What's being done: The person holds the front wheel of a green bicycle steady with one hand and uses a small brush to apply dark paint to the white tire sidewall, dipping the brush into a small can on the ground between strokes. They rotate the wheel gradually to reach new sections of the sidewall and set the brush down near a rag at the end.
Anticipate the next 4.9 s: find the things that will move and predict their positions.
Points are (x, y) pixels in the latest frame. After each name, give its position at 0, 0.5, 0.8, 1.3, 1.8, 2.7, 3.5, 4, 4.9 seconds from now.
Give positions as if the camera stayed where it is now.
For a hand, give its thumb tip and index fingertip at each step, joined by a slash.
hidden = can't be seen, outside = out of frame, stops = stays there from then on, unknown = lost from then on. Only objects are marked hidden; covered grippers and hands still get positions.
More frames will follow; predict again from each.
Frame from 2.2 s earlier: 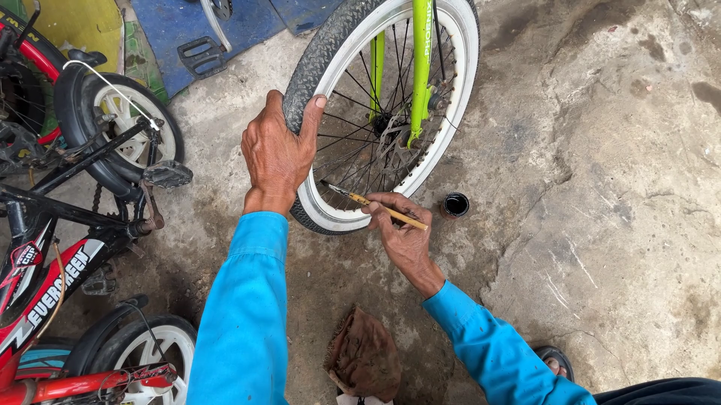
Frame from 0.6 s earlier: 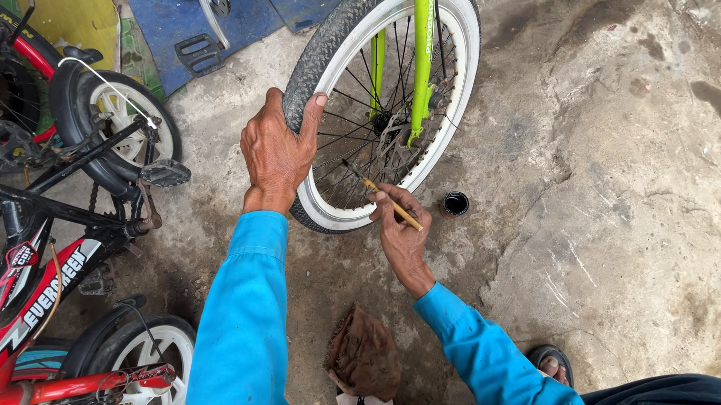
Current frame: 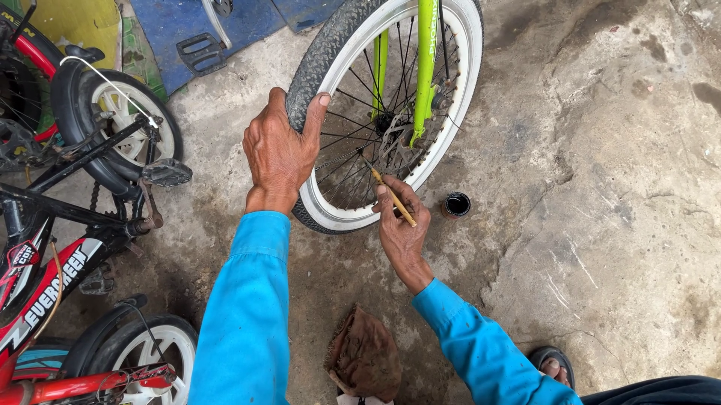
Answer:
green bicycle with white-rimmed front wheel: (384, 115) (388, 119) (362, 111) (364, 143) (379, 149) (401, 133) (404, 128) (407, 125) (407, 122)
small wooden-handled paintbrush: (388, 189) (379, 194) (361, 174) (373, 201) (383, 215) (398, 187) (400, 200) (394, 209) (392, 222)
left hand: (322, 92)/(286, 95) (328, 103)/(287, 100) (322, 94)/(290, 94) (334, 131)/(302, 133) (348, 138)/(316, 140) (362, 124)/(326, 122) (352, 117)/(316, 116) (349, 113)/(311, 111) (348, 110)/(313, 113)
right hand: (378, 183)/(382, 172) (370, 189)/(383, 170) (351, 159)/(370, 147) (365, 197)/(377, 191) (378, 214)/(381, 209) (391, 187)/(397, 180) (397, 200)/(393, 201) (390, 208)/(385, 206) (391, 218)/(384, 220)

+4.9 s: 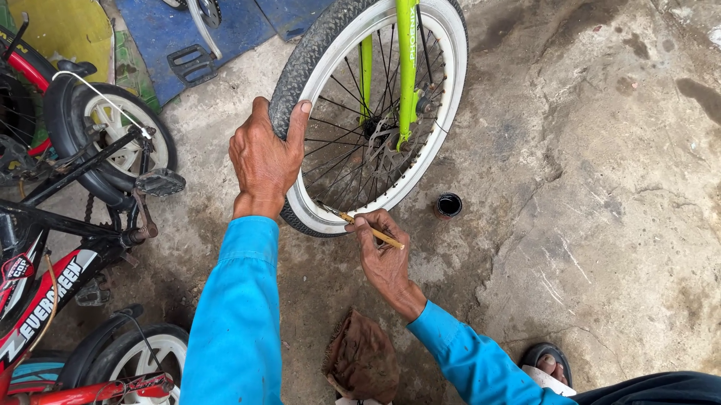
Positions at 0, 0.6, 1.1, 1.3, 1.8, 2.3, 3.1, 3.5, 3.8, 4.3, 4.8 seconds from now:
small wooden-handled paintbrush: (360, 225) (362, 215) (368, 211) (376, 210) (380, 214) (392, 207) (387, 212) (394, 198) (391, 195) (390, 190) (462, 226)
left hand: (306, 107)/(272, 112) (312, 103)/(276, 104) (318, 101)/(283, 105) (322, 103)/(283, 104) (322, 105)/(284, 106) (321, 104)/(284, 105) (321, 105)/(283, 107) (321, 106)/(282, 104) (323, 105)/(285, 105) (330, 101)/(297, 114) (328, 102)/(302, 117)
right hand: (359, 221)/(353, 223) (356, 205)/(352, 213) (361, 197)/(356, 207) (370, 195)/(366, 203) (373, 205)/(369, 207) (385, 194)/(383, 193) (383, 202)/(378, 201) (387, 192)/(385, 187) (381, 187)/(382, 184) (383, 188)/(383, 183) (460, 221)/(458, 222)

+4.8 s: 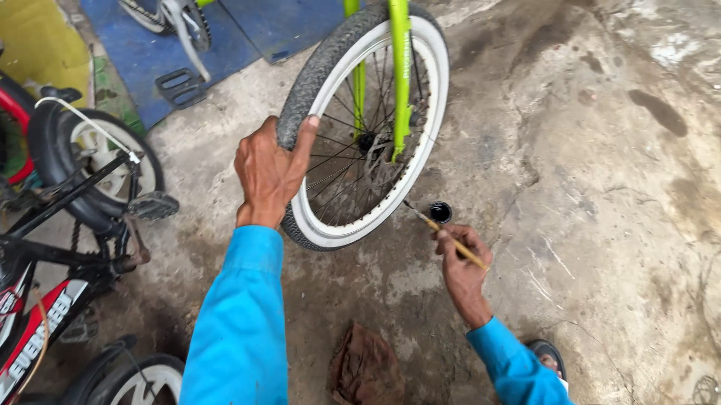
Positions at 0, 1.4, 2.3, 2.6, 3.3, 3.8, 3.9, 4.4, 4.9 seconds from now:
green bicycle with white-rimmed front wheel: (364, 129) (366, 130) (359, 87) (362, 100) (366, 132) stops
small wooden-handled paintbrush: (445, 234) (486, 200) (505, 193) (486, 199) (449, 211) (451, 209) (451, 209) (457, 208) (395, 226)
left hand: (314, 123)/(288, 137) (354, 116)/(328, 146) (367, 116)/(344, 141) (357, 117)/(339, 147) (327, 123)/(293, 144) stops
right hand: (443, 230)/(441, 230) (479, 204)/(480, 197) (500, 198)/(500, 190) (482, 203)/(484, 197) (443, 212)/(444, 208) (442, 211)/(444, 207) (442, 211)/(443, 207) (454, 210)/(452, 205) (393, 230)/(388, 223)

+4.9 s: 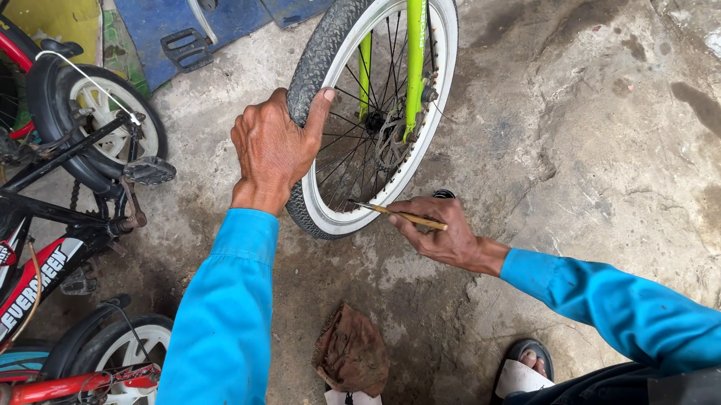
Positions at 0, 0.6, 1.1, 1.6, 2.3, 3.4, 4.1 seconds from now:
small wooden-handled paintbrush: (398, 214) (377, 217) (376, 218) (385, 204) (386, 199) (408, 176) (388, 208)
left hand: (330, 97)/(293, 116) (332, 98)/(292, 111) (333, 96)/(293, 113) (334, 96)/(295, 114) (336, 96)/(297, 114) (341, 89)/(303, 106) (339, 89)/(304, 105)
right hand: (395, 218)/(391, 210) (372, 225)/(365, 213) (373, 226)/(366, 214) (378, 212)/(374, 198) (382, 207)/(379, 194) (404, 172)/(399, 172) (387, 219)/(376, 199)

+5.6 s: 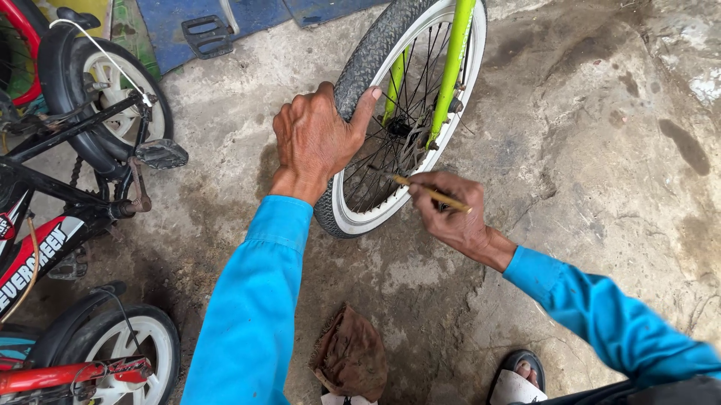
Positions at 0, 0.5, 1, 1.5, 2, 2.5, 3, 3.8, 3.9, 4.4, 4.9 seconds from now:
small wooden-handled paintbrush: (420, 189) (414, 218) (413, 212) (393, 230) (389, 233) (391, 234) (395, 229) (407, 218) (401, 227) (407, 220) (394, 223)
left hand: (375, 96)/(332, 106) (370, 98)/(329, 110) (362, 98)/(320, 112) (359, 99)/(319, 114) (363, 96)/(320, 110) (364, 98)/(320, 114) stops
right hand: (420, 188)/(410, 186) (411, 220)/(415, 210) (408, 216)/(408, 204) (390, 231)/(387, 224) (390, 233)/(383, 227) (391, 235)/(385, 228) (396, 227)/(391, 221) (404, 223)/(404, 213) (399, 227)/(396, 218) (405, 223)/(403, 211) (393, 226)/(390, 213)

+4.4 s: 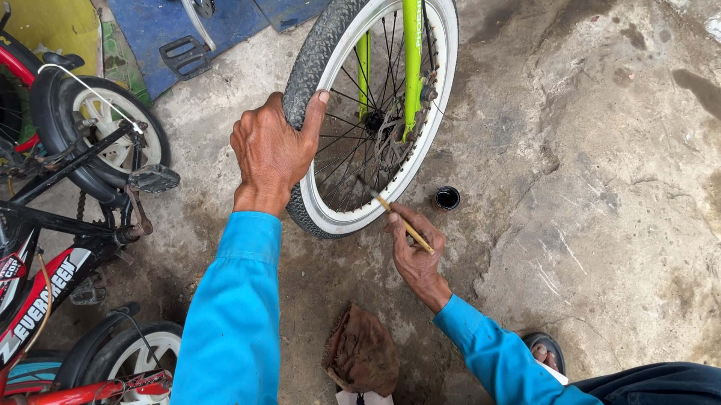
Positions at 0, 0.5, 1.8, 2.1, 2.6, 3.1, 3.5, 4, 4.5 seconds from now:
small wooden-handled paintbrush: (394, 214) (381, 218) (389, 210) (386, 211) (375, 208) (391, 197) (389, 199) (396, 182) (392, 178)
right hand: (393, 217)/(391, 205) (379, 222)/(376, 209) (389, 213)/(387, 201) (384, 218)/(382, 202) (378, 204)/(369, 197) (395, 202)/(392, 188) (389, 201)/(386, 186) (399, 185)/(396, 170) (399, 177)/(388, 170)

